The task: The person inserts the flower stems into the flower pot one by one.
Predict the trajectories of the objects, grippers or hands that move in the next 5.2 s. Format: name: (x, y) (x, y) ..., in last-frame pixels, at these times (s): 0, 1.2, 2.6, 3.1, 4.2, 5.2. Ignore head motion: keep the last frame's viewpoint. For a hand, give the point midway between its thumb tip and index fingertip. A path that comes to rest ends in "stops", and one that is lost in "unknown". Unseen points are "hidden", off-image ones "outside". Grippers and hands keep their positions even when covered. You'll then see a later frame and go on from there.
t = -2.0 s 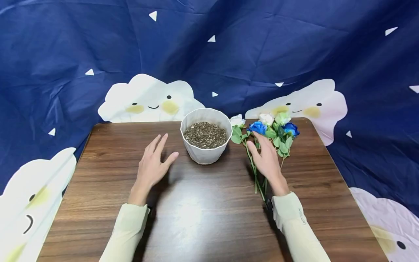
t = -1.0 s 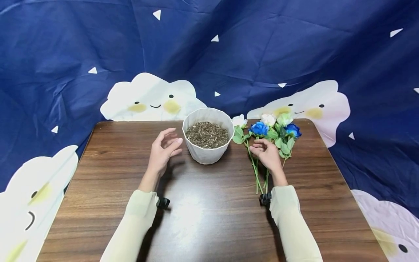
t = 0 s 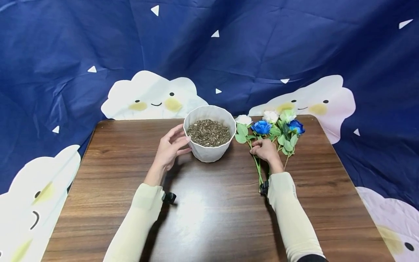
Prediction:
white rose: (244, 122) (258, 105) (293, 77) (311, 75) (290, 61) (248, 40)
right hand: (257, 147) (258, 133) (268, 103) (269, 97) (250, 90) (227, 86)

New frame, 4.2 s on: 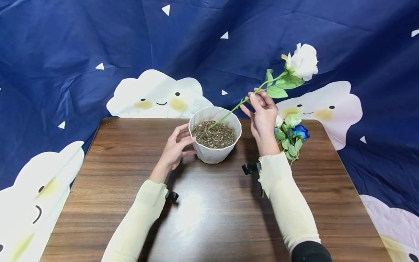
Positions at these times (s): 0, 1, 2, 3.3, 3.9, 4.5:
white rose: (300, 65) (258, 42) (231, 44) (223, 50) (222, 50) (245, 49)
right hand: (257, 92) (234, 87) (221, 94) (217, 100) (220, 98) (242, 101)

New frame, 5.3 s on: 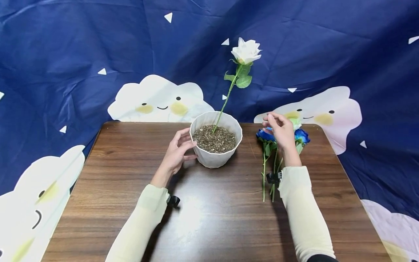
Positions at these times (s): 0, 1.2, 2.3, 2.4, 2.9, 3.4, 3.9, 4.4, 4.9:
pale pink rose: (275, 125) (275, 125) (275, 125) (276, 124) (277, 116) (290, 107) (317, 102) (334, 88) (338, 77)
right hand: (272, 115) (288, 145) (279, 156) (280, 156) (281, 146) (287, 140) (289, 132) (293, 119) (291, 110)

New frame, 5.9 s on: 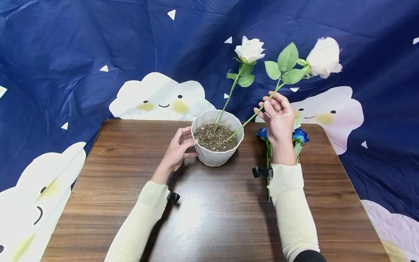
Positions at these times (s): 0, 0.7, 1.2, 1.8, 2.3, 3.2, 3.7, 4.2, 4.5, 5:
pale pink rose: (321, 60) (287, 56) (263, 51) (246, 53) (233, 58) (239, 59) (218, 56) stops
right hand: (271, 97) (250, 99) (238, 101) (230, 104) (225, 108) (229, 108) (238, 107) (261, 110) (274, 117) (277, 137)

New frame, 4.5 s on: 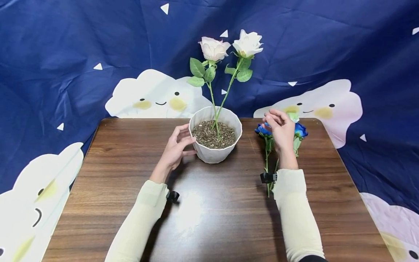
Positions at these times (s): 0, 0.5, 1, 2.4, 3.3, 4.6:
bright blue rose: (263, 130) (263, 130) (263, 130) (283, 114) (302, 94) (301, 60)
right hand: (272, 113) (275, 133) (277, 148) (274, 142) (281, 123) (269, 99)

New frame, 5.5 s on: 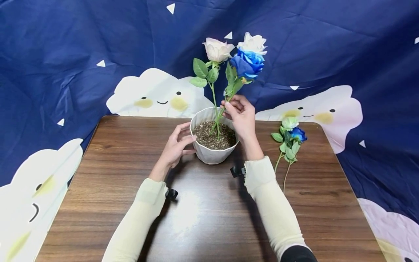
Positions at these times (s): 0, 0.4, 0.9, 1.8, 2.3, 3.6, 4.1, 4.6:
bright blue rose: (247, 67) (228, 69) (220, 69) (211, 76) (208, 78) (193, 71) stops
right hand: (231, 102) (221, 104) (218, 104) (215, 110) (213, 112) (277, 118) (301, 134) (302, 151)

